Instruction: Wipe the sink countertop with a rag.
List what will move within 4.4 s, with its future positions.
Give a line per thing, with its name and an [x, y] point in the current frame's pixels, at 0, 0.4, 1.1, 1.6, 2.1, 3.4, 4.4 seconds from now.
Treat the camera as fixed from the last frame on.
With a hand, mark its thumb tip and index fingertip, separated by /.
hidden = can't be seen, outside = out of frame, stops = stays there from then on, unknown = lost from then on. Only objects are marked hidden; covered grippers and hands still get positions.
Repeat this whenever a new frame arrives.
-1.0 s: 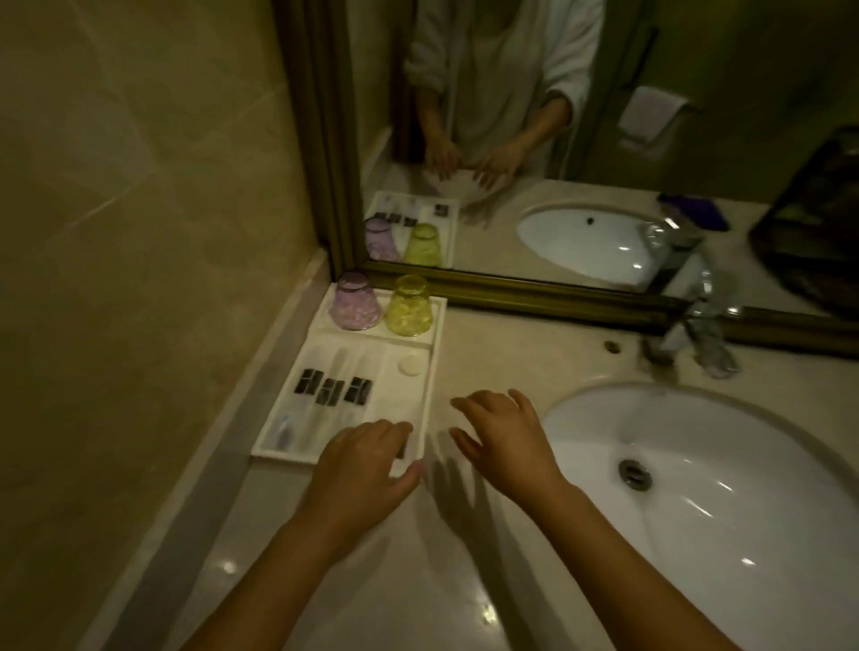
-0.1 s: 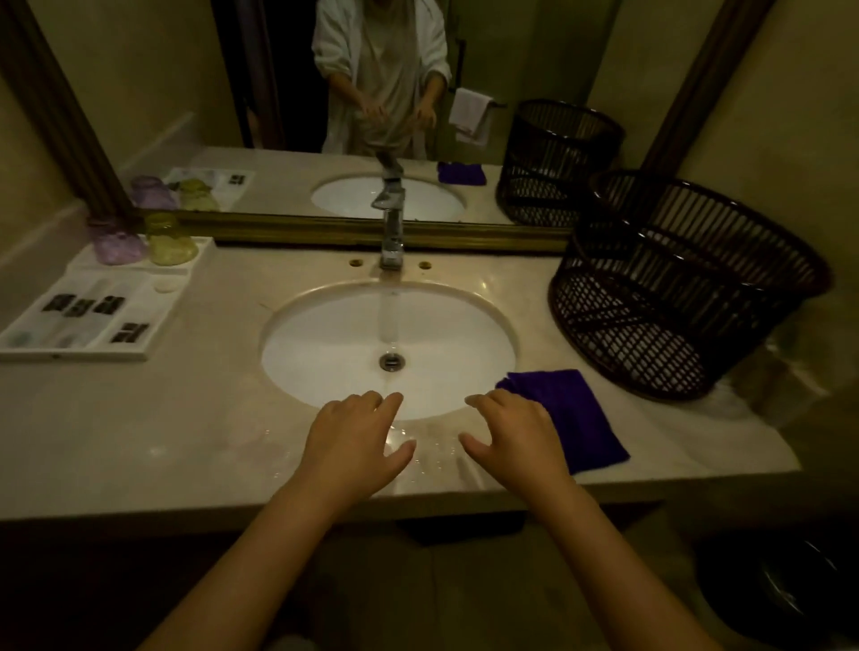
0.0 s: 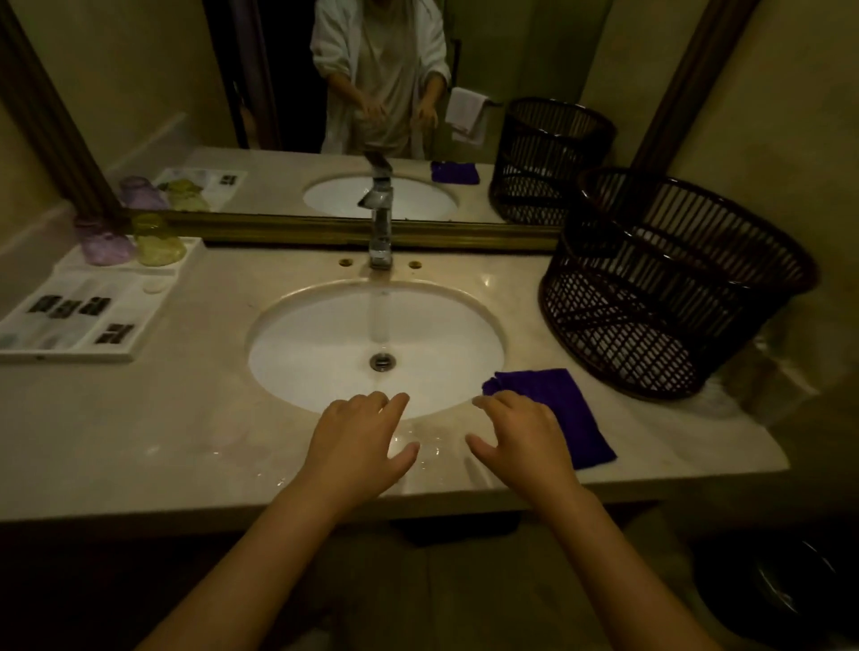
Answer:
purple rag: [558, 415] [543, 401] [561, 412] [564, 420] [523, 430] [433, 437] [228, 487]
left hand: [424, 435]/[412, 386] [513, 409]/[502, 372] [558, 431]/[543, 389] [552, 416]/[546, 401] [503, 423]/[497, 403] [234, 423]/[223, 378] [149, 428]/[152, 393]
right hand: [467, 429]/[475, 391] [542, 408]/[544, 376] [563, 421]/[545, 381] [568, 430]/[558, 412] [522, 429]/[512, 414] [408, 446]/[416, 406] [214, 525]/[220, 481]

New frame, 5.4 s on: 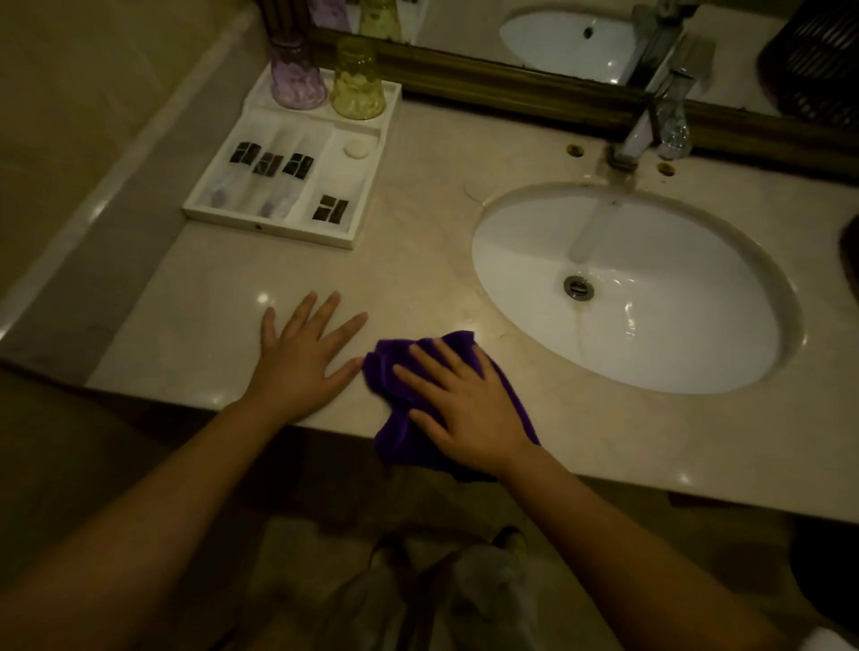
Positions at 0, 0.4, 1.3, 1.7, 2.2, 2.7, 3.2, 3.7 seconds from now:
purple rag: [432, 404] [436, 421] [446, 453] [484, 512] [785, 643] outside outside outside
left hand: [359, 355]/[361, 310] [427, 431]/[425, 355] [422, 489]/[450, 448] [452, 543]/[480, 499] [760, 630]/[776, 605] outside outside outside
right hand: [412, 411]/[399, 368] [457, 442]/[447, 374] [475, 501]/[464, 464] [507, 547]/[499, 523] outside/[836, 624] outside outside outside

